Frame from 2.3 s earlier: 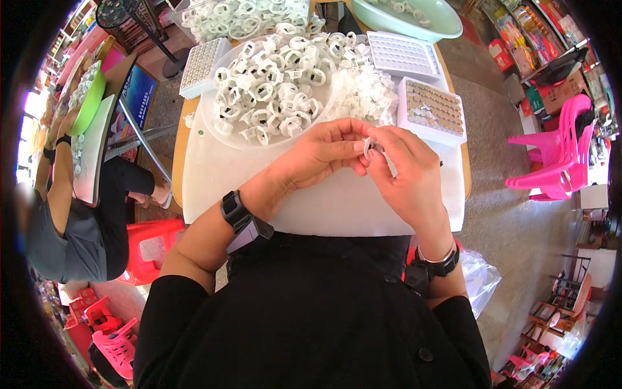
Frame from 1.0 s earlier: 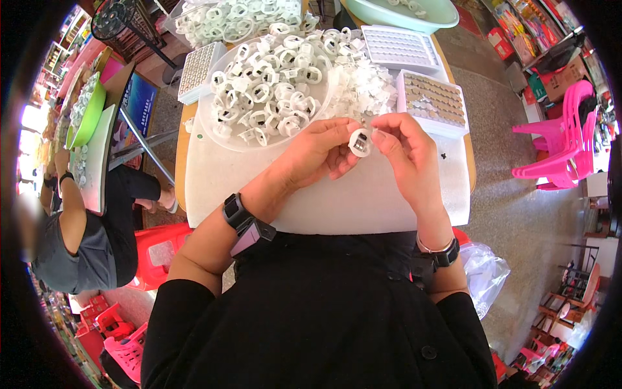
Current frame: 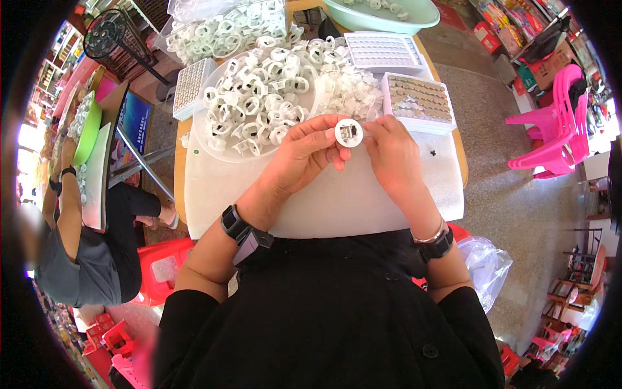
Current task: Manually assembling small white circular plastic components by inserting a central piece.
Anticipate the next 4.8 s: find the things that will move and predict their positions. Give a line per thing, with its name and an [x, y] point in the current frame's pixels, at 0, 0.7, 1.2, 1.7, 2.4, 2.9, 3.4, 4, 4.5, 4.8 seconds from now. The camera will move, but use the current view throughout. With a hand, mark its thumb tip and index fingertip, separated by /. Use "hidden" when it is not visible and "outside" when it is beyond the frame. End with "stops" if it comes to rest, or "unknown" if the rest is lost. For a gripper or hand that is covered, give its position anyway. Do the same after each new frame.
white plastic ring housing: [348, 132] [354, 136] [356, 140] [356, 140] [357, 140] [361, 147] [363, 142] [363, 141] [365, 145] [364, 147]
small translucent plastic cover: hidden [384, 151] [382, 169] [383, 172] [380, 170] [368, 147] stops
left hand: [331, 130]/[348, 121] [340, 135]/[356, 124] [341, 141]/[355, 128] [341, 140]/[356, 127] [342, 140]/[357, 129] [348, 148]/[364, 137] [353, 148]/[364, 135] [357, 148]/[365, 132] [356, 150]/[366, 136] [357, 153]/[366, 138]
right hand: [372, 136]/[372, 127] [397, 148]/[391, 146] [393, 164]/[389, 167] [392, 174]/[395, 170] [390, 179]/[387, 171] [382, 157]/[379, 150] [379, 156]/[378, 147] stops

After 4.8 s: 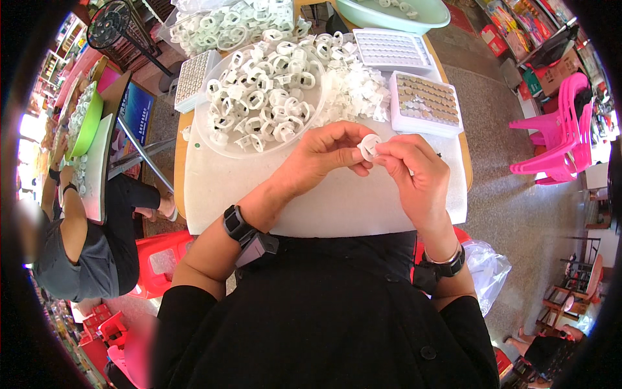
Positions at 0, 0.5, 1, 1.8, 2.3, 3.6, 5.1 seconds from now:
white plastic ring housing: hidden hidden hidden hidden hidden [331, 116] [366, 146]
left hand: [362, 153]/[371, 138] [361, 151]/[372, 141] [359, 151]/[362, 141] [360, 149]/[362, 145] [346, 134]/[352, 138] [316, 115]/[328, 112] [355, 147]/[366, 138]
right hand: [382, 158]/[383, 147] [380, 155]/[381, 140] [373, 152]/[376, 142] [405, 91]/[406, 91] [373, 110]/[369, 107] [364, 128]/[362, 112] [376, 144]/[373, 145]

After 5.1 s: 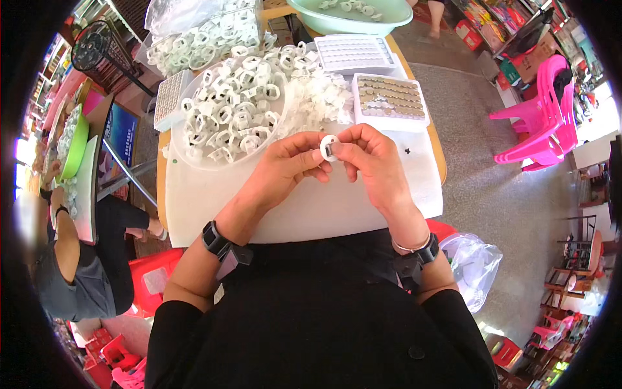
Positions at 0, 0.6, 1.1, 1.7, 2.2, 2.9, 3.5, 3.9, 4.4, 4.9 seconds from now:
white plastic ring housing: [329, 148] [306, 131] [305, 149] [316, 152] stops
silver button cell: hidden hidden [330, 130] [323, 146] hidden hidden hidden hidden hidden hidden
left hand: [318, 150]/[330, 140] [291, 136]/[307, 125] [284, 149]/[302, 137] [301, 153]/[317, 146] stops
right hand: [338, 144]/[337, 146] [347, 139]/[345, 135] [336, 133]/[334, 126] [331, 150]/[328, 141] [322, 150]/[325, 148] [319, 155]/[325, 145] [327, 155]/[323, 150] [329, 156]/[327, 152] [333, 150]/[329, 144] [328, 155]/[326, 150]

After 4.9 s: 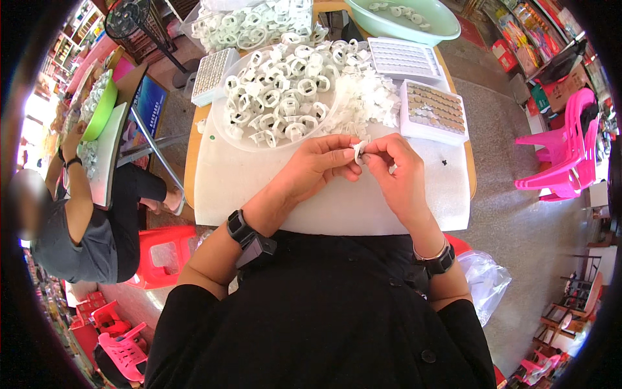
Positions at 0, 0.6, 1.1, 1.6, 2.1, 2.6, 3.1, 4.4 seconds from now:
white plastic ring housing: [360, 152] [357, 147] [349, 137] [367, 153] [370, 151] [368, 154] [371, 170] [372, 163]
silver button cell: hidden hidden hidden [387, 155] [395, 146] [370, 155] hidden hidden
left hand: [350, 151]/[360, 145] [348, 146]/[354, 137] [344, 141]/[346, 129] [358, 152]/[368, 147] [356, 147]/[371, 147] [357, 150]/[371, 149] [360, 165]/[373, 164] [358, 157]/[375, 156]
right hand: [372, 155]/[371, 151] [376, 148]/[368, 143] [372, 149]/[367, 143] [399, 155]/[397, 151] [399, 152]/[400, 148] [378, 157]/[380, 153] [376, 163]/[377, 155] [382, 145]/[383, 142]

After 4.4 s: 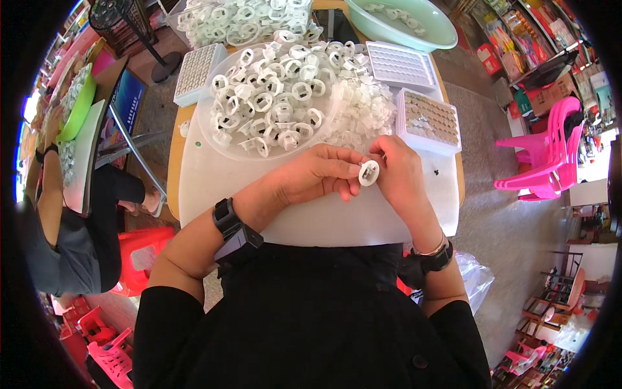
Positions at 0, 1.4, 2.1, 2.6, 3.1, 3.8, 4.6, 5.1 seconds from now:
white plastic ring housing: [368, 173] [365, 163] [366, 171] [369, 165] [366, 164] [366, 161] [363, 156] [364, 163]
left hand: [355, 167]/[370, 166] [355, 160]/[368, 156] [360, 169]/[372, 162] [358, 160]/[371, 159] [357, 162]/[370, 158] [356, 160]/[371, 157] [352, 152]/[364, 154] [358, 166]/[361, 154]
right hand: [376, 153]/[377, 150] [375, 164]/[378, 160] [376, 167]/[378, 161] [380, 160]/[382, 157] [378, 164]/[375, 158] [373, 163]/[374, 154] [389, 151]/[387, 148] [381, 162]/[374, 154]

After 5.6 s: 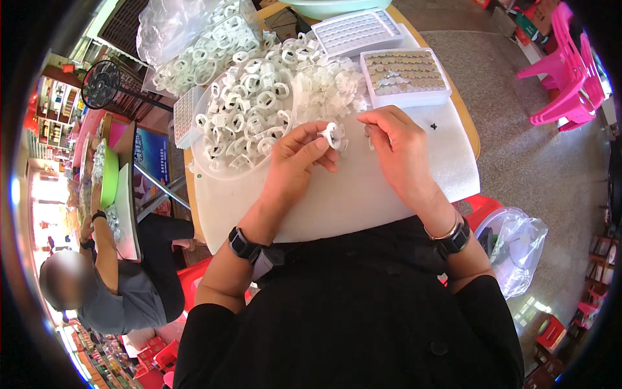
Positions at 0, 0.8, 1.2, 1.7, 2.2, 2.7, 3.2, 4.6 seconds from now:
white plastic ring housing: [333, 136] [327, 137] [338, 154] [342, 166] [333, 146] [344, 143] [335, 137] [336, 153]
silver button cell: hidden [349, 135] [342, 153] hidden hidden hidden hidden hidden
left hand: [322, 140]/[330, 125] [311, 141]/[326, 126] [325, 153]/[344, 144] [330, 162]/[349, 162] [317, 146]/[341, 139] [339, 151]/[341, 136] [328, 145]/[331, 128] [323, 155]/[341, 142]
right hand: [369, 131]/[363, 121] [356, 139]/[360, 135] [351, 155]/[354, 146] [347, 169]/[346, 160] [347, 140]/[346, 136] [359, 145]/[352, 139] [359, 152]/[354, 148] [350, 153]/[350, 148]

